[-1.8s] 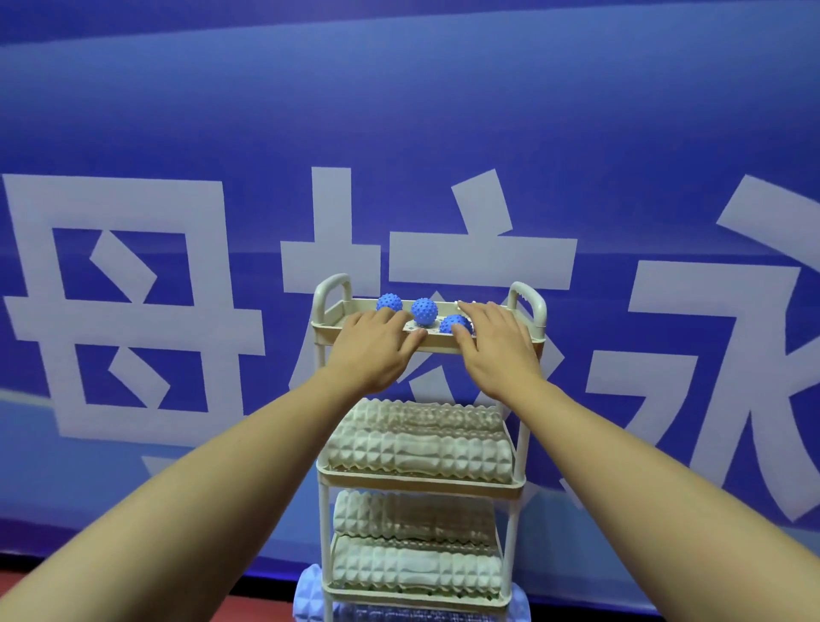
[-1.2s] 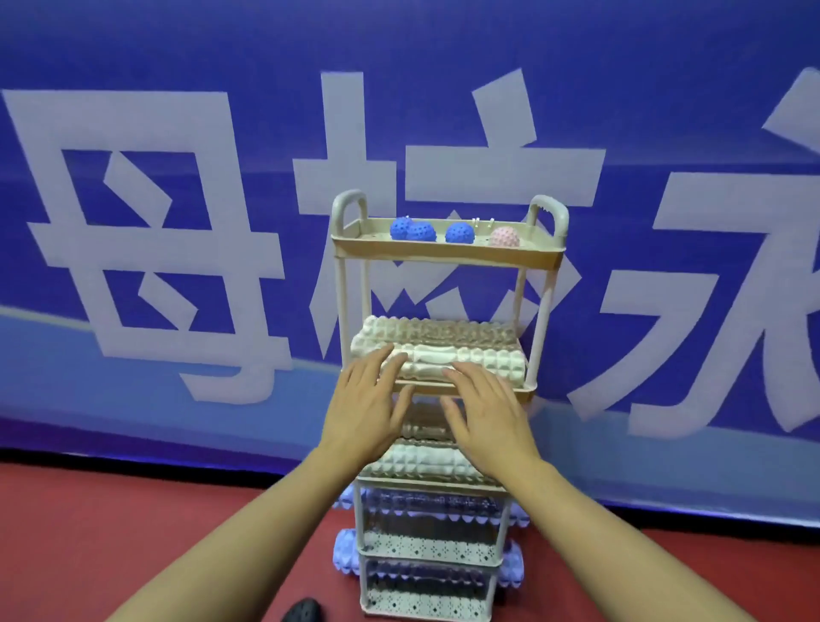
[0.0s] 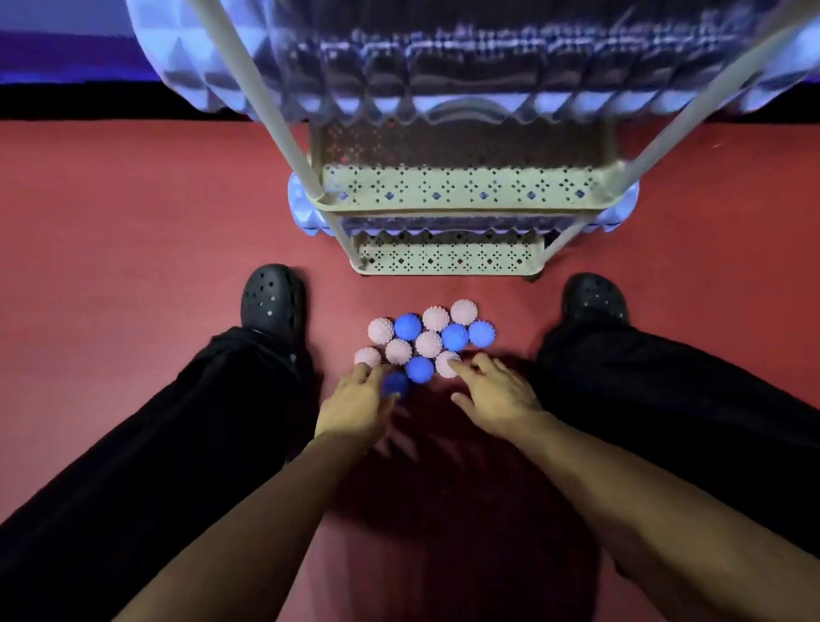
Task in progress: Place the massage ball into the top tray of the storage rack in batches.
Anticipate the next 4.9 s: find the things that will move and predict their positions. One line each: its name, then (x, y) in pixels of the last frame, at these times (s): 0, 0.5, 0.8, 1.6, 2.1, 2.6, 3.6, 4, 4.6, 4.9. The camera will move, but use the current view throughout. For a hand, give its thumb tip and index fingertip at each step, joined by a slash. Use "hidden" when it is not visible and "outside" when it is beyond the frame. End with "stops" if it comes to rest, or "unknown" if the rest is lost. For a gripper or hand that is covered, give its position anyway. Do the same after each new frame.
blue spiky massage ball: (395, 382) (398, 388) (398, 392) hidden hidden (341, 377) hidden hidden hidden hidden
pink spiky massage ball: (447, 364) (452, 370) (461, 379) hidden hidden (487, 382) hidden hidden hidden hidden
pink spiky massage ball: (368, 359) (368, 359) (368, 359) (366, 358) (363, 361) (351, 323) hidden hidden hidden hidden
blue spiky massage ball: (420, 369) (420, 369) (420, 369) (421, 369) (442, 375) (484, 318) hidden hidden hidden hidden
left hand: (398, 393)/(387, 368) (409, 397)/(393, 379) (413, 402)/(391, 379) (376, 370)/(356, 345) (378, 375)/(362, 349) (370, 308)/(373, 320) unknown
right hand: (451, 393)/(449, 355) (443, 378)/(463, 369) (451, 387)/(464, 358) (414, 389)/(417, 356) (431, 384)/(442, 375) (495, 305)/(453, 338) unknown

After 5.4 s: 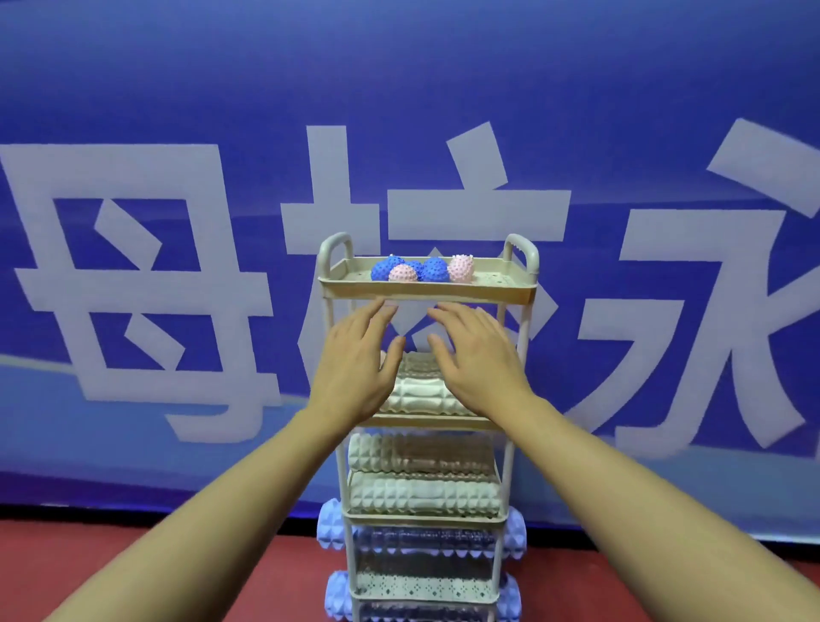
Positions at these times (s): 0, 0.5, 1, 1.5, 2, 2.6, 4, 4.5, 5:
pink spiky massage ball: outside outside outside outside outside outside outside (401, 575) (398, 425)
pink spiky massage ball: outside outside outside outside outside outside outside (406, 539) (393, 392)
blue spiky massage ball: outside outside outside outside outside hidden outside (460, 574) hidden
blue spiky massage ball: outside outside outside outside outside outside outside (452, 537) (475, 375)
left hand: (399, 337)/(392, 306) (382, 615)/(375, 578) outside outside outside outside outside (404, 531)/(413, 551) (393, 381)/(404, 397)
right hand: (434, 337)/(431, 311) outside/(449, 612) outside outside outside outside outside (449, 532)/(453, 531) (468, 373)/(474, 358)

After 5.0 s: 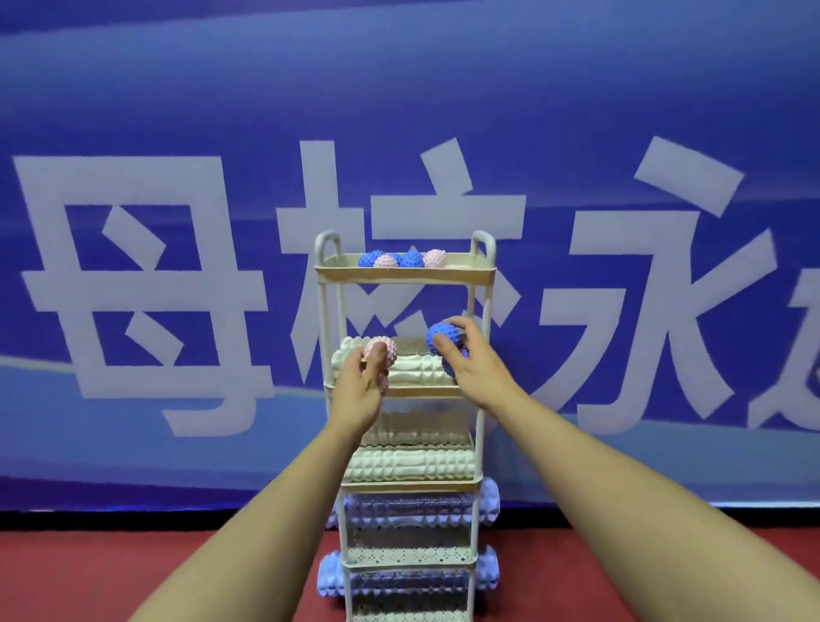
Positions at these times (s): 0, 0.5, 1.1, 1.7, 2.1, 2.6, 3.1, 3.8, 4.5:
pink spiky massage ball: (379, 351) (369, 237) (371, 250) (395, 249) (410, 263) stops
blue spiky massage ball: (443, 337) (432, 239) (438, 259) (435, 263) (432, 264) (433, 268) (433, 268) hidden hidden
left hand: (379, 341)/(388, 357) (375, 226)/(368, 237) (379, 253)/(366, 242) (401, 247)/(396, 237) (409, 262)/(411, 253) (395, 290)/(397, 270) (388, 531)/(382, 499) outside outside
right hand: (438, 333)/(443, 325) (423, 242)/(426, 228) (435, 258)/(436, 248) (429, 259)/(433, 250) (433, 259)/(433, 254) (425, 305)/(421, 282) (422, 529)/(426, 496) outside outside

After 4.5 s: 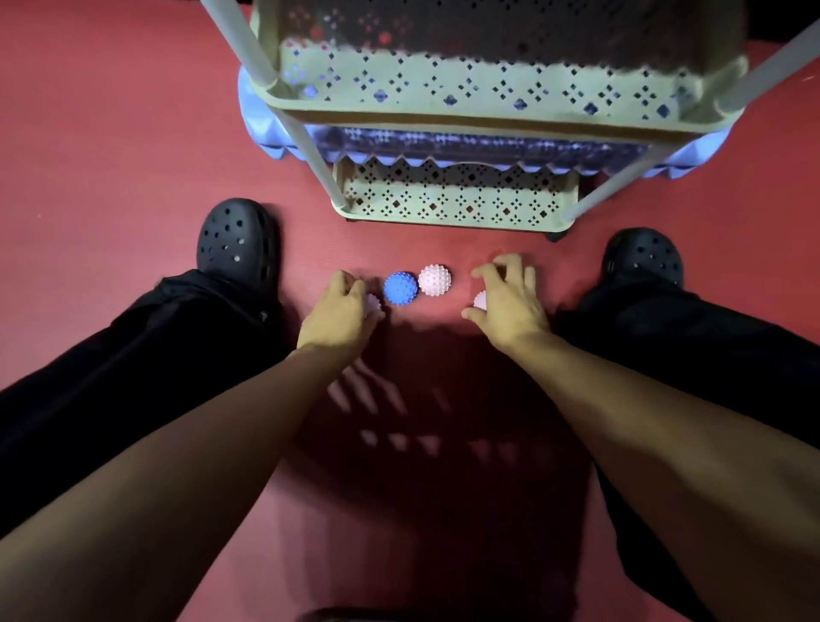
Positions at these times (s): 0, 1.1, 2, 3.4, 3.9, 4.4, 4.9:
blue spiky massage ball: (401, 289) (402, 289) (386, 128) hidden hidden hidden hidden
pink spiky massage ball: (434, 280) (448, 293) (603, 191) hidden hidden hidden hidden
pink spiky massage ball: (482, 303) hidden (627, 290) hidden hidden hidden hidden
left hand: (381, 313)/(371, 291) (410, 304)/(393, 252) (430, 180)/(418, 79) unknown
right hand: (467, 313)/(475, 277) (437, 301)/(453, 267) (638, 150)/(575, 164) unknown

